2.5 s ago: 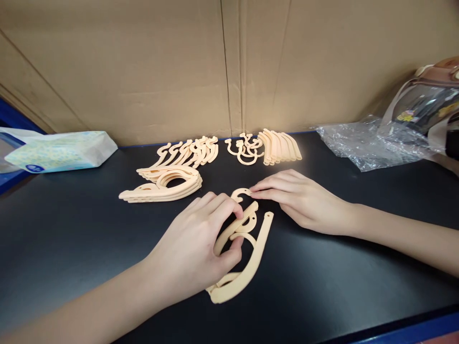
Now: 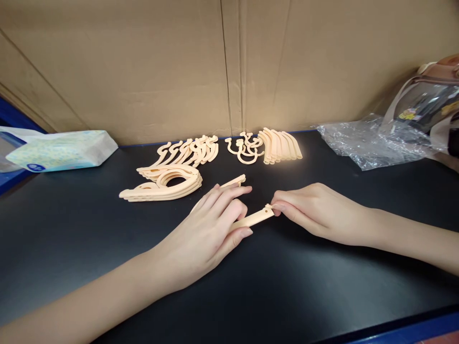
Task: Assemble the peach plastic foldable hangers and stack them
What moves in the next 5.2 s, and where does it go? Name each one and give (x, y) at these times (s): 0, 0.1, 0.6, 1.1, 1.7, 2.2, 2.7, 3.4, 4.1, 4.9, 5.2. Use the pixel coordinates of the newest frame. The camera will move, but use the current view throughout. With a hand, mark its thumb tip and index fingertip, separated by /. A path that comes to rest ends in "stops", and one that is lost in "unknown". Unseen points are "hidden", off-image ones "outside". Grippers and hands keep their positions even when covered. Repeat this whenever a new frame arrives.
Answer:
peach foldable hanger: (235, 205) (235, 206) (237, 208) (238, 209) (240, 210) (241, 211) (241, 211) (232, 217) (233, 223) (238, 219) (242, 218)
small peach hanger end piece: (273, 206) (273, 206) (279, 213) (281, 215) (278, 216) (284, 223) (287, 224) (283, 228) (252, 233) (252, 233) (256, 223)
left hand: (247, 227)/(242, 231) (248, 227)/(242, 230) (247, 232)/(244, 234) (248, 232)/(244, 236) (248, 234)/(244, 238) (248, 236)/(245, 240) (249, 236)/(245, 241) (231, 211)/(239, 206) (233, 205)/(234, 199) (236, 219)/(241, 208) (236, 220)/(243, 212)
right hand: (274, 205)/(291, 220) (273, 207)/(291, 220) (273, 219)/(288, 225) (277, 222)/(288, 222) (276, 224)/(290, 220) (274, 224)/(284, 220) (274, 221)/(287, 222) (286, 230)/(284, 235) (276, 259)/(272, 253) (277, 234)/(259, 246) (281, 223)/(257, 235)

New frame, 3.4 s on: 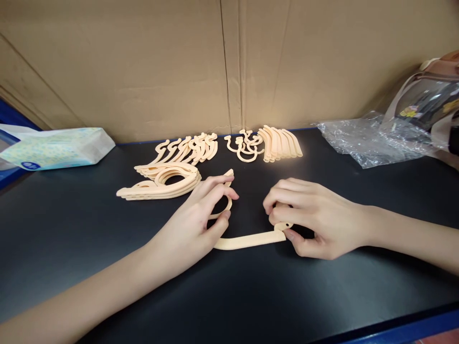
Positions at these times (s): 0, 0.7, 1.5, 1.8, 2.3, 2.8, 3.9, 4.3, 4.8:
peach foldable hanger: (231, 216) (232, 222) (237, 218) (241, 217) (249, 213) (248, 212) (252, 209) (254, 206) (251, 213)
small peach hanger end piece: (283, 226) (252, 232) (252, 232) (255, 222) (260, 208) (258, 205) (239, 219) (240, 219) (237, 226)
left hand: (230, 210)/(238, 205) (232, 203)/(233, 197) (235, 217)/(241, 207) (236, 218)/(242, 210) (220, 212)/(246, 212) (222, 210)/(246, 210) (246, 234)/(247, 190) (250, 239)/(244, 188) (245, 234)/(248, 191)
right hand: (286, 229)/(284, 234) (276, 258)/(272, 252) (277, 233)/(259, 245) (281, 221)/(256, 234) (280, 196)/(266, 201) (266, 211)/(265, 201) (267, 198)/(274, 196) (269, 193)/(286, 206) (267, 203)/(273, 216)

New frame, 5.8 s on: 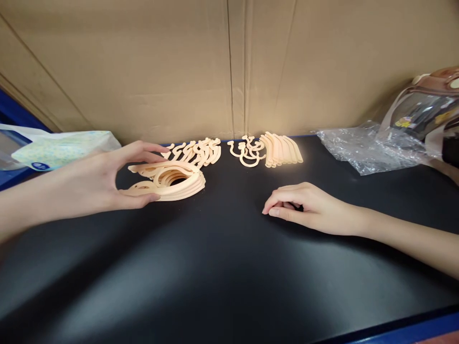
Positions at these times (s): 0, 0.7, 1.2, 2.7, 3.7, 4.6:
long curved peach hanger arm: hidden hidden hidden hidden (298, 145) (259, 212)
long curved peach hanger arm: hidden hidden hidden hidden (299, 142) (259, 204)
left hand: (171, 173)/(166, 153) (165, 189)/(170, 160) (163, 195)/(165, 158) (246, 218)/(243, 187) (243, 214)/(245, 189) (242, 219)/(252, 207)
right hand: (271, 213)/(269, 218) (272, 213)/(268, 218) (273, 214)/(269, 220) (273, 207)/(269, 213) (308, 154)/(311, 155) (279, 209)/(281, 216)

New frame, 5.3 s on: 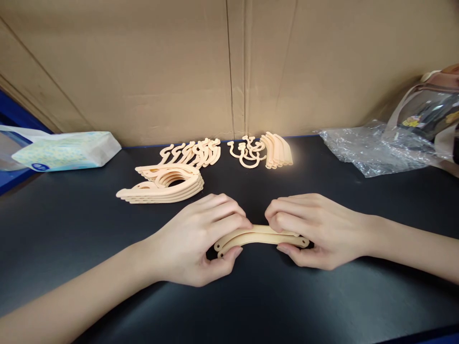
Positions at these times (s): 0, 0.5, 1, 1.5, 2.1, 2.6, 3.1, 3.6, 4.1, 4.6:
peach hanger hook: hidden (246, 165) (242, 162) (250, 182) (271, 195) stops
pair of small peach hanger end pieces: hidden hidden hidden hidden hidden (163, 156) (163, 156) (163, 156) (165, 154) (189, 167)
left hand: (239, 246)/(254, 234) (240, 230)/(251, 202) (223, 213)/(245, 202) (222, 214)/(245, 202) (224, 215)/(246, 202) (224, 214)/(247, 203) (202, 139)/(201, 142) (178, 146)/(167, 152) (179, 145)/(176, 143) unknown
right hand: (279, 244)/(286, 243) (272, 198)/(265, 186) (249, 166)/(255, 169) (264, 193)/(268, 199) (289, 207)/(289, 212) (292, 204)/(285, 208) (294, 205)/(288, 209) (294, 203)/(288, 207) (295, 202)/(288, 206) (296, 200)/(289, 202)

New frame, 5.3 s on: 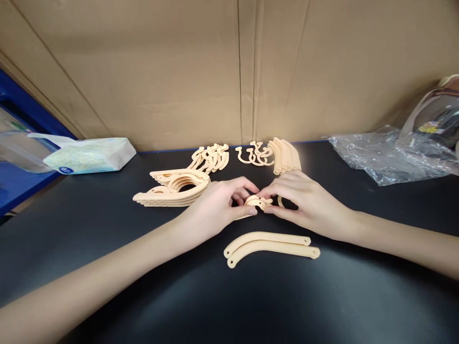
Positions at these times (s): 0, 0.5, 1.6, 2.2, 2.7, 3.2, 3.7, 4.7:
peach hanger hook: (280, 202) (280, 202) (280, 202) (281, 205) (283, 206) (284, 215) (281, 184) (280, 187)
pair of small peach hanger end pieces: (254, 203) (253, 199) (249, 192) (249, 191) (247, 196) stops
left hand: (258, 209)/(261, 200) (246, 208)/(250, 206) (237, 204)/(248, 195) (239, 204)/(248, 193) (235, 214)/(255, 207) (259, 255)/(254, 249) (259, 252)/(255, 252) (253, 226)/(248, 219)
right hand: (265, 207)/(259, 201) (266, 204)/(259, 198) (269, 202)/(259, 192) (278, 187)/(273, 189) (288, 188)/(281, 191) (285, 196)/(283, 198) (272, 200)/(276, 206) (271, 204)/(273, 209)

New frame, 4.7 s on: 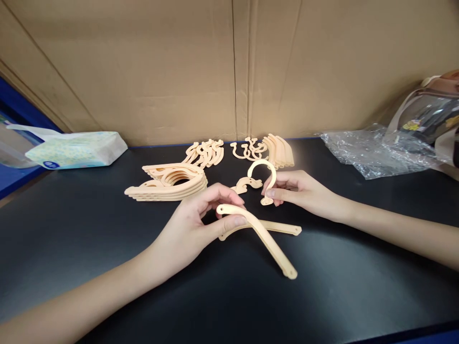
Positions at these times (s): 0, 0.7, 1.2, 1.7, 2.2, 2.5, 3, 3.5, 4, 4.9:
long curved peach hanger arm: (263, 232) (215, 231) (237, 228) (244, 221) (246, 224) (245, 226) (248, 219) (249, 220) stops
left hand: (245, 215)/(241, 208) (237, 193)/(241, 213) (251, 215)/(246, 236) (252, 225)/(237, 229) (242, 227)/(247, 227) (239, 231)/(241, 238) (243, 226)/(247, 222) (245, 226)/(251, 219) (246, 228)/(246, 227) (247, 227)/(247, 225)
right hand: (263, 194)/(265, 200) (263, 195)/(267, 201) (266, 197)/(270, 195) (266, 195)/(266, 180) (266, 189)/(264, 182) (266, 191)/(262, 182) (267, 188)/(261, 176) (267, 188)/(258, 177) (264, 192)/(250, 175) (265, 192)/(256, 177)

